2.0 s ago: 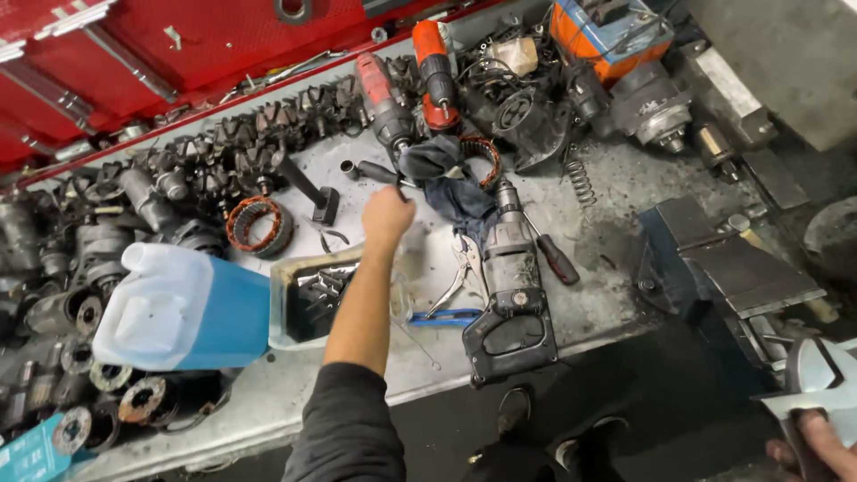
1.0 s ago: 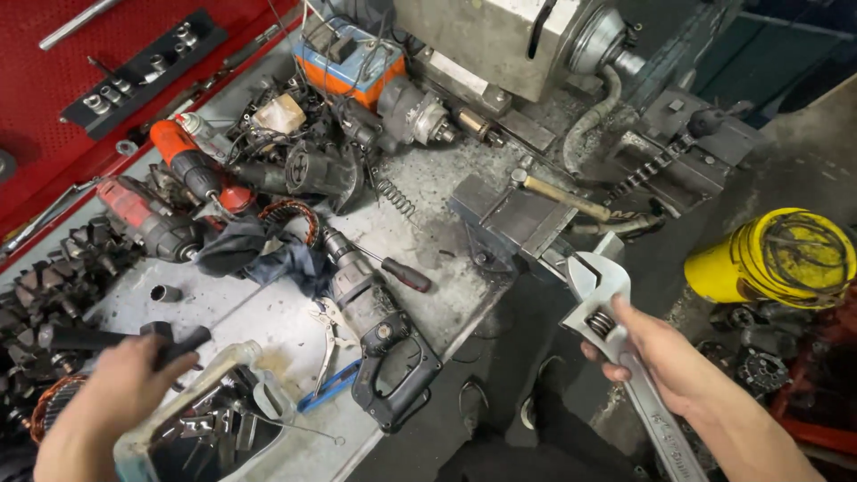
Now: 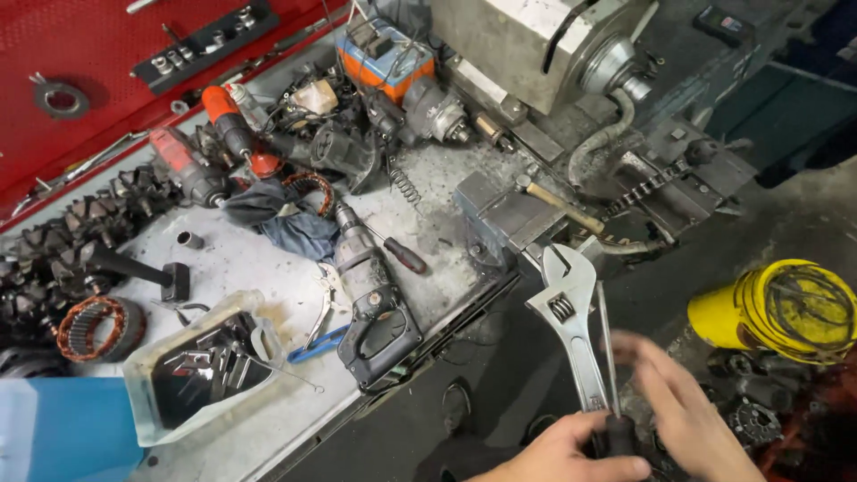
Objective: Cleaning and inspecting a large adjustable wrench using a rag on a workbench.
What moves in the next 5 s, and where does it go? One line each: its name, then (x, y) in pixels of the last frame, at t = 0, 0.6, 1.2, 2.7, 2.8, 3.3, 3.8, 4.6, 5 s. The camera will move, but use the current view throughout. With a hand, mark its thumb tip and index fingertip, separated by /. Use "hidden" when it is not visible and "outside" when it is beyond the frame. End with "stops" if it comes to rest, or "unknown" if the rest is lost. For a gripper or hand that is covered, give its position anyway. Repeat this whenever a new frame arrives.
large silver adjustable wrench: (584, 368) (583, 372) (587, 368) (589, 374) (586, 376) (590, 380) (589, 375) (590, 404) (595, 412)
long black-handled screwdriver: (616, 408) (687, 359) (650, 331) hidden (645, 354) (647, 352) (649, 349) (701, 383) (643, 371)
left hand: (636, 474)/(629, 458) (596, 437)/(578, 410) (617, 430)/(618, 400) (617, 426)/(616, 403) (615, 419)/(612, 407) (618, 419)/(614, 410) (618, 422)/(612, 416) (588, 365)/(601, 406) (592, 366)/(603, 411)
right hand: (628, 365)/(608, 340) (714, 388)/(702, 336) (703, 371)/(660, 319) unknown

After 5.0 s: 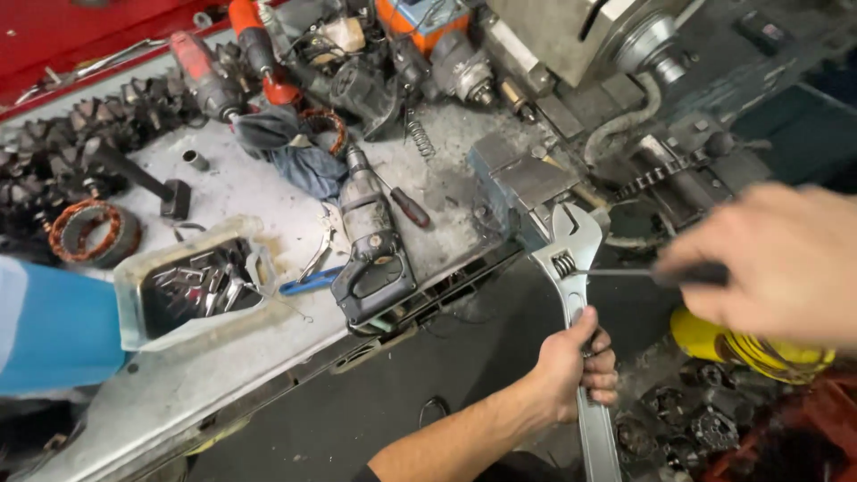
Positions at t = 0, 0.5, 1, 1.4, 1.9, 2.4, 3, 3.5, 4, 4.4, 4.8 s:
large silver adjustable wrench: (585, 348) (576, 329) (575, 326) (579, 336) (575, 341) (577, 351) (564, 350) (551, 349) (529, 347) (487, 334) (457, 317)
long black-handled screwdriver: (659, 273) (657, 270) (669, 317) (657, 311) (640, 302) (704, 358) (532, 136) (484, 143) stops
left hand: (589, 306)/(594, 347) (587, 294)/(582, 339) (580, 291)/(580, 336) (587, 294)/(586, 340) (583, 295)/(583, 341) (579, 301)/(581, 347) (595, 392)/(594, 404) (579, 459)/(580, 448) (541, 473)/(541, 457) (469, 452)/(457, 453) (408, 400)/(388, 368)
right hand: (692, 289)/(669, 268) (678, 294)/(668, 266) (696, 366)/(681, 310) (649, 257)/(651, 247) (661, 340)/(653, 308) (697, 403)/(717, 360) (562, 162)/(555, 130) (624, 271)/(625, 270) (499, 362)/(514, 391) (446, 336)/(460, 357) (424, 297)/(434, 330)

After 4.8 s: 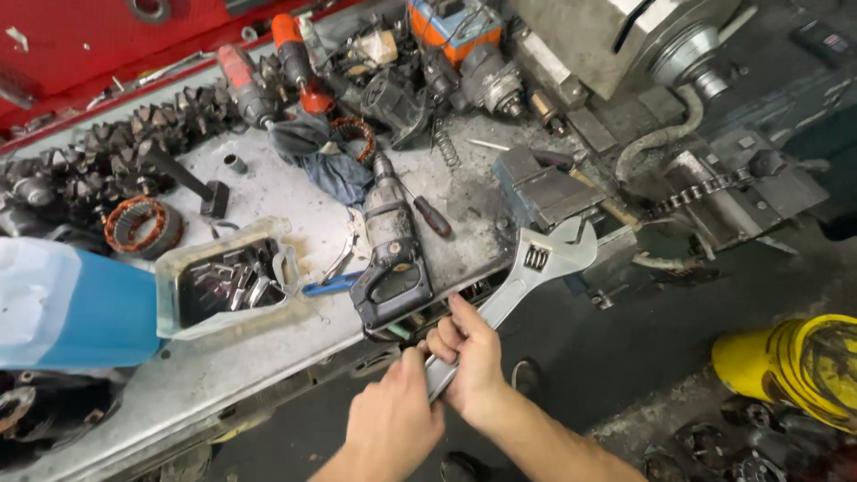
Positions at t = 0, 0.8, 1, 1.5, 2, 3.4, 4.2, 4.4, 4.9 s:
large silver adjustable wrench: (487, 319) (467, 212) (464, 210) (472, 175) (480, 167) (544, 121) (547, 105) (531, 93) (546, 103)
left hand: (434, 398)/(416, 364) (371, 212)/(373, 187) (376, 191)/(381, 171) (396, 130)/(405, 118) (412, 110)/(409, 91) (511, 23)/(522, 49) (597, 118)/(545, 106) (570, 110)/(525, 106) (578, 139)/(539, 125)
right hand: (455, 296)/(463, 330) (539, 251)/(516, 243) (676, 73)/(663, 81) (604, 120)/(592, 126) (399, 131)/(405, 145) (519, 31)/(502, 48) (541, 42)/(533, 52) (547, 9)/outside (543, 46)/(536, 34)

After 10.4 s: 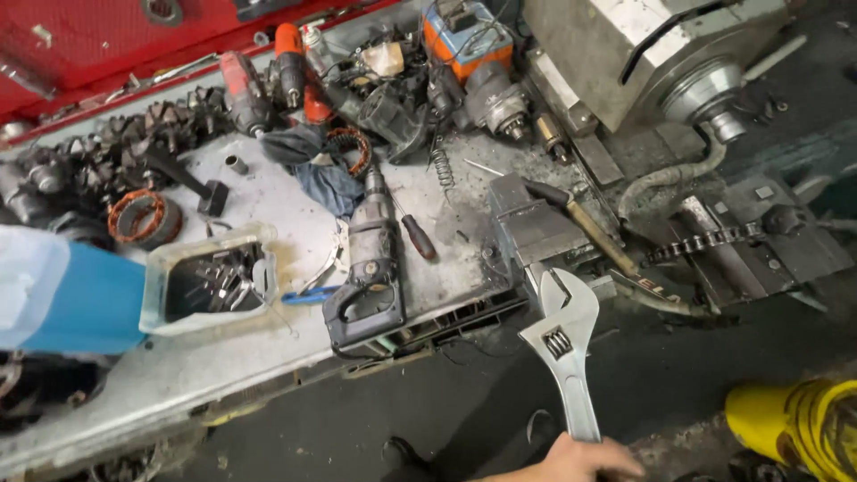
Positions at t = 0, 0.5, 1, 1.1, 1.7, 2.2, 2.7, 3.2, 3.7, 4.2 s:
large silver adjustable wrench: (578, 408) (505, 394) (476, 389) (472, 388) (467, 417) (404, 336) (386, 300) (406, 243) (436, 228) (509, 172)
left hand: (621, 469)/(626, 462) (532, 457)/(496, 452) (382, 440)/(384, 405) (373, 464)/(375, 427) outside/(394, 441) (302, 378)/(330, 324) (308, 320)/(310, 296) (326, 203)/(329, 197) (359, 182)/(360, 169) (462, 92)/(455, 85)

